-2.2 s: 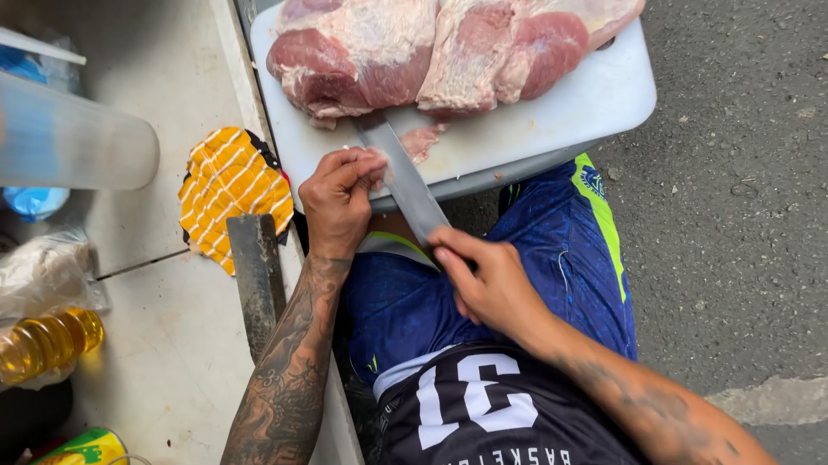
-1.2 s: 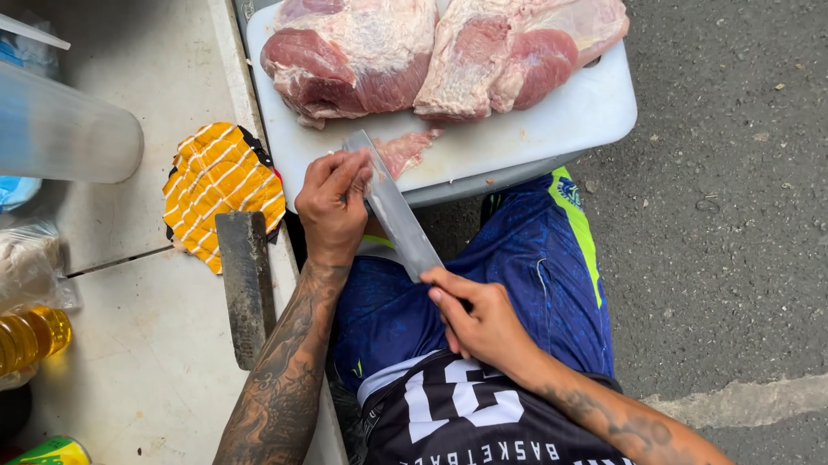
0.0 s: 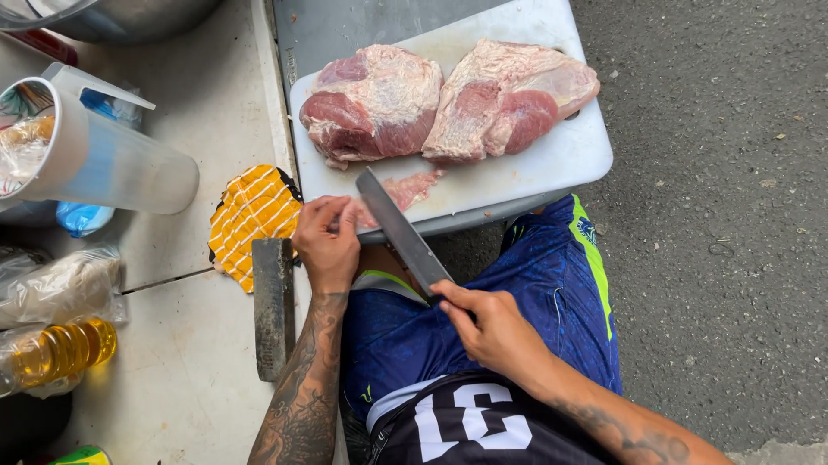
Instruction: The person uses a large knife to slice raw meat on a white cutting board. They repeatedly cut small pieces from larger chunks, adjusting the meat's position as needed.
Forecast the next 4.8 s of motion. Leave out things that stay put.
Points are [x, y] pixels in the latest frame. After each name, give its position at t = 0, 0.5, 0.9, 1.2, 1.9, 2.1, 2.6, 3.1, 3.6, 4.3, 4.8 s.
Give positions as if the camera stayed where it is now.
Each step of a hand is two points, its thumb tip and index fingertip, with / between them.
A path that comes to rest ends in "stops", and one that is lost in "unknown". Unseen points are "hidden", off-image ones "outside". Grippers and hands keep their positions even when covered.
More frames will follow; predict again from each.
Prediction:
large kitchen knife: [409, 245] [394, 243] [490, 245] [559, 271] [670, 246] [676, 241] [679, 247] [600, 245] [592, 169] [639, 100] [588, 77]
large tapered chunk of raw meat: [510, 101] [510, 101] [510, 101] [510, 101] [510, 101] [510, 101] [518, 122] [518, 120] [504, 145] [517, 142] [541, 133]
thin ragged slice of meat: [399, 194] [410, 193] [405, 200] [432, 169] [513, 9] outside [552, 50] stops
left hand: [349, 206]/[349, 200] [352, 219]/[357, 212] [367, 212]/[369, 202] [427, 177]/[427, 182] outside outside [489, 153]/[492, 129] [496, 146]/[515, 131] [481, 132]/[477, 136] [550, 125]/[540, 123] [557, 133]/[553, 126]
right hand: [445, 306]/[430, 290] [424, 297]/[405, 290] [525, 317]/[513, 290] [578, 366]/[570, 336] [657, 338]/[661, 307] [652, 336]/[666, 309] [654, 336]/[656, 307] [590, 330]/[588, 302] [577, 259]/[603, 212] [595, 187]/[636, 137] [561, 172]/[564, 132]

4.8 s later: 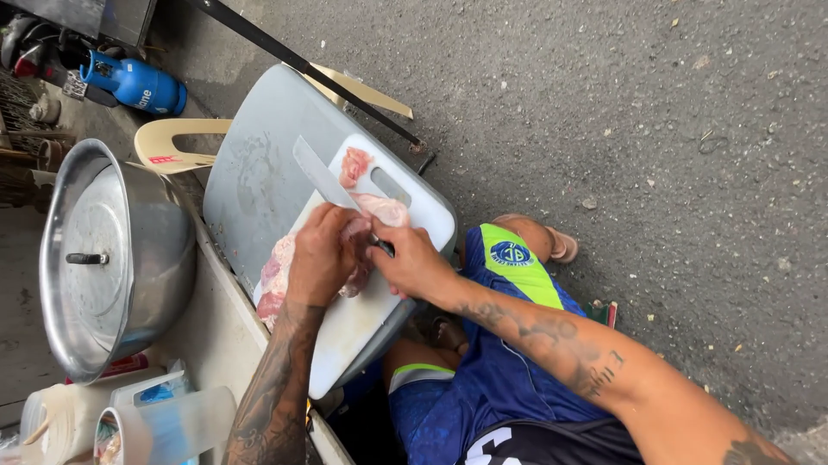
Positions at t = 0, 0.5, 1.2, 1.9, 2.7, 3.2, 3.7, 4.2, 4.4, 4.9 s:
large kitchen knife: [336, 191] [349, 259] [360, 293] [387, 269] [383, 271] [383, 294] [366, 304] [347, 300] [340, 298] [331, 297]
large tapered chunk of raw meat: [374, 220] [373, 237] [376, 252] [378, 240] [352, 235] [322, 238] [324, 250] stops
left hand: [361, 224]/[356, 222] [341, 212]/[335, 212] [322, 278]/[307, 279] [341, 271]/[334, 270] [354, 302]/[342, 307] [353, 305]/[339, 304] [331, 321]/[322, 326] [335, 320]/[335, 324] [325, 320]/[326, 322] [341, 326]/[342, 324]
right hand: [367, 253]/[359, 223] [363, 293]/[342, 255] [409, 342]/[388, 303] [426, 330]/[417, 286] [437, 314]/[410, 276] [457, 353]/[424, 312] [435, 339]/[399, 305] [394, 317]/[405, 307] [389, 307]/[398, 299] [388, 300]/[391, 293]

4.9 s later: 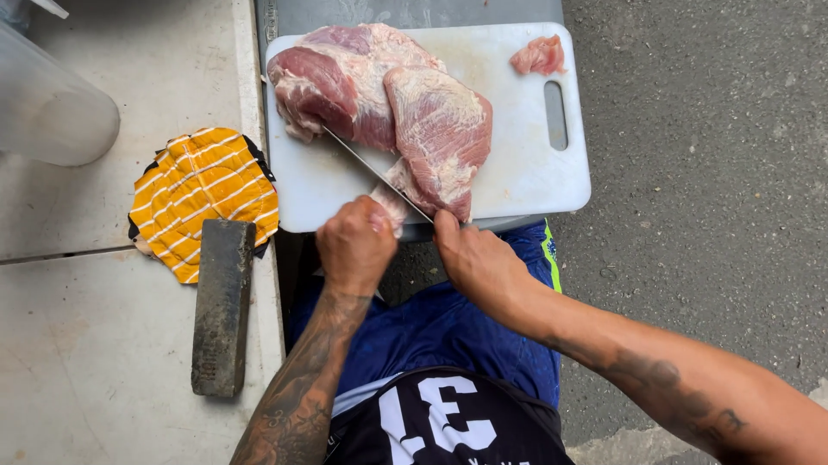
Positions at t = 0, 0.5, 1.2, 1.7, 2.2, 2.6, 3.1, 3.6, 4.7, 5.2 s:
large kitchen knife: [388, 182] [480, 254] [599, 258] [620, 280] [582, 280] [580, 278] [578, 267] [504, 220] [515, 206] [541, 211]
large tapered chunk of raw meat: [440, 136] [444, 158] [456, 170] [504, 57] [491, 57] stops
small pink piece of meat: hidden [342, 206] [362, 202] [378, 199] [370, 194] [483, 189] [520, 186] [513, 175] [490, 157] [497, 151]
left hand: [374, 218]/[379, 218] [327, 210]/[337, 196] [447, 153]/[462, 141] [487, 49]/[495, 21] [364, 191]/[373, 192] [463, 197]/[465, 160] [520, 174]/[514, 170] [472, 200]/[485, 180] [466, 184]/[466, 184] [454, 177]/[456, 177]
right hand: [453, 241]/[456, 235] [525, 308]/[547, 303] [594, 330]/[597, 331] [605, 345]/[599, 346] [574, 342]/[568, 341] [570, 345]/[563, 340] [565, 337]/[562, 336] [507, 319]/[522, 269] [590, 298]/[554, 243] [623, 304]/[584, 248]

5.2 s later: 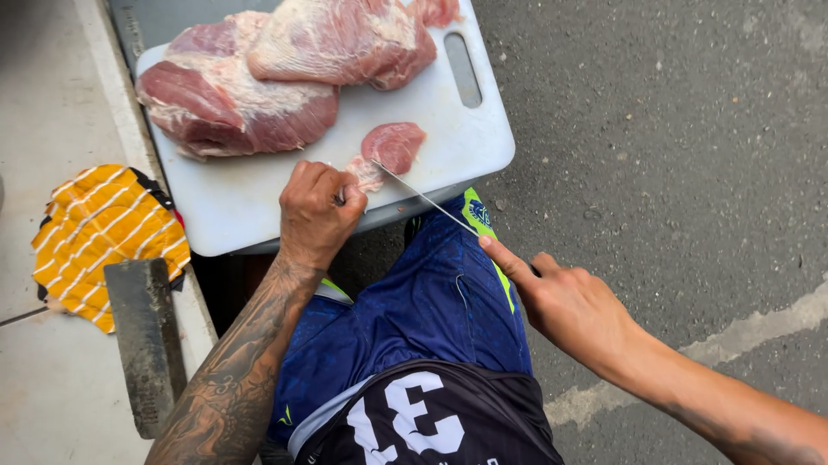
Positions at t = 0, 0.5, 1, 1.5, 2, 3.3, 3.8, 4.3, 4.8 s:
large kitchen knife: [437, 207] [427, 209] [413, 198] [416, 207] [384, 215] [531, 249] [497, 227] [506, 229] [486, 223]
small pink piece of meat: [391, 147] [383, 149] [391, 156] [383, 162] [370, 170] [370, 170] [367, 170] [413, 138] [421, 176]
pale strip of fat trimming: [364, 174] [359, 182] [355, 189] [346, 197] [327, 211] [473, 8] hidden hidden hidden
left hand: [348, 187]/[348, 187] [353, 185]/[357, 182] [354, 187]/[350, 188] [342, 201]/[338, 199] [318, 221]/[319, 216] [468, 48]/[477, 42] [369, 169]/[395, 163] [432, 141]/[426, 105] [426, 179]/[425, 164]
right hand: [536, 287]/[486, 237] [474, 262]/[499, 264] [501, 246]/[500, 245] [500, 253]/[503, 251] [455, 264]/[463, 257] [546, 321]/[550, 324] [519, 302]/[524, 295] [517, 308]/[525, 307] [505, 298]/[508, 271]

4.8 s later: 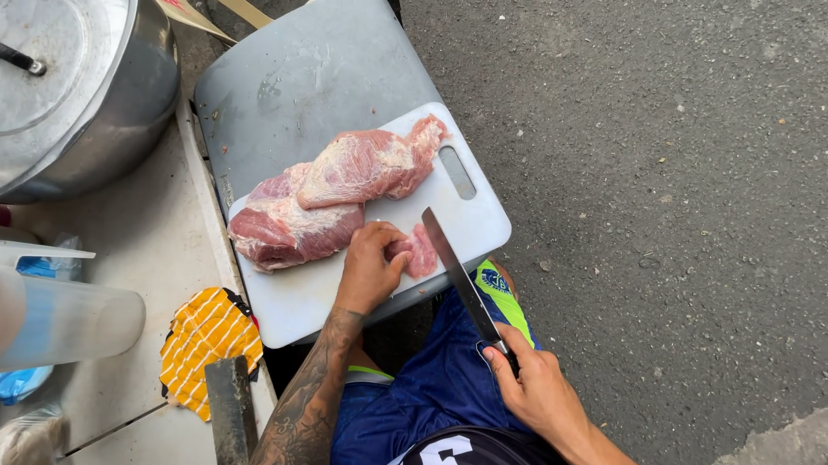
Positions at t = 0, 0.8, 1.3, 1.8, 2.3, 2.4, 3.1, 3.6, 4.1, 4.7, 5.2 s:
large kitchen knife: [464, 287] [404, 235] [407, 247] [441, 293] [392, 270] [402, 285] [367, 270] [450, 254] [444, 269] [406, 253] [405, 255]
small pink piece of meat: [414, 252] [407, 240] [405, 234] [376, 250] [364, 267] [360, 270] [333, 278] [333, 270] [386, 255] stops
small oval piece of fatty meat: hidden hidden hidden [368, 240] [368, 240] [368, 240] [368, 240] [392, 223] [439, 195] stops
left hand: [409, 256]/[406, 244] [406, 251]/[402, 241] [394, 250]/[396, 238] [355, 252]/[355, 246] [358, 271]/[350, 265] [351, 273]/[350, 266] [331, 280]/[327, 277] [325, 282]/[323, 264] [372, 259]/[347, 265] [390, 256]/[386, 252] [389, 250]/[384, 249]
right hand: [489, 355]/[493, 328] [434, 291]/[428, 255] [438, 316]/[431, 269] [490, 381]/[475, 325] [455, 341]/[428, 296] [486, 355]/[442, 306] [450, 314]/[409, 284] [507, 314]/[484, 270] [485, 332]/[474, 288] [442, 317]/[435, 282] [428, 318]/[423, 281]

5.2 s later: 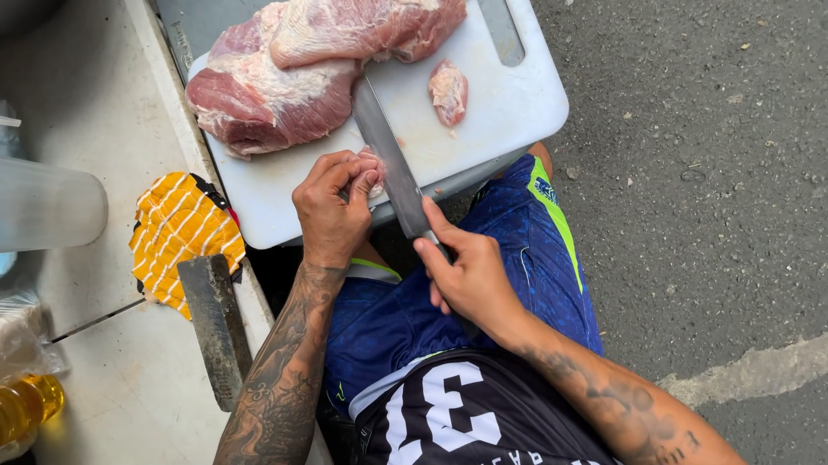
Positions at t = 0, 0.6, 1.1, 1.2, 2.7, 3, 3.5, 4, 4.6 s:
large kitchen knife: [397, 174] [395, 188] [423, 247] [438, 256] [424, 168] [443, 221] [438, 223] [422, 205] [409, 216]
small pink piece of meat: [371, 171] [370, 163] [369, 153] [367, 160] [389, 167] [390, 167] [400, 161] [399, 150] [399, 149]
left hand: [379, 166]/[373, 164] [369, 158]/[362, 150] [352, 161]/[363, 141] [342, 171]/[352, 162] [392, 167]/[390, 159] [391, 163]/[388, 156] [391, 158]/[390, 155] [389, 157]/[391, 154] [383, 153]/[383, 143]
right hand: [421, 250]/[418, 207] [425, 263]/[421, 220] [463, 319]/[456, 268] [486, 330]/[474, 278] [452, 243]/[449, 197] [485, 306]/[476, 257] [476, 309]/[473, 260] [457, 283]/[448, 236] [440, 291]/[437, 245]

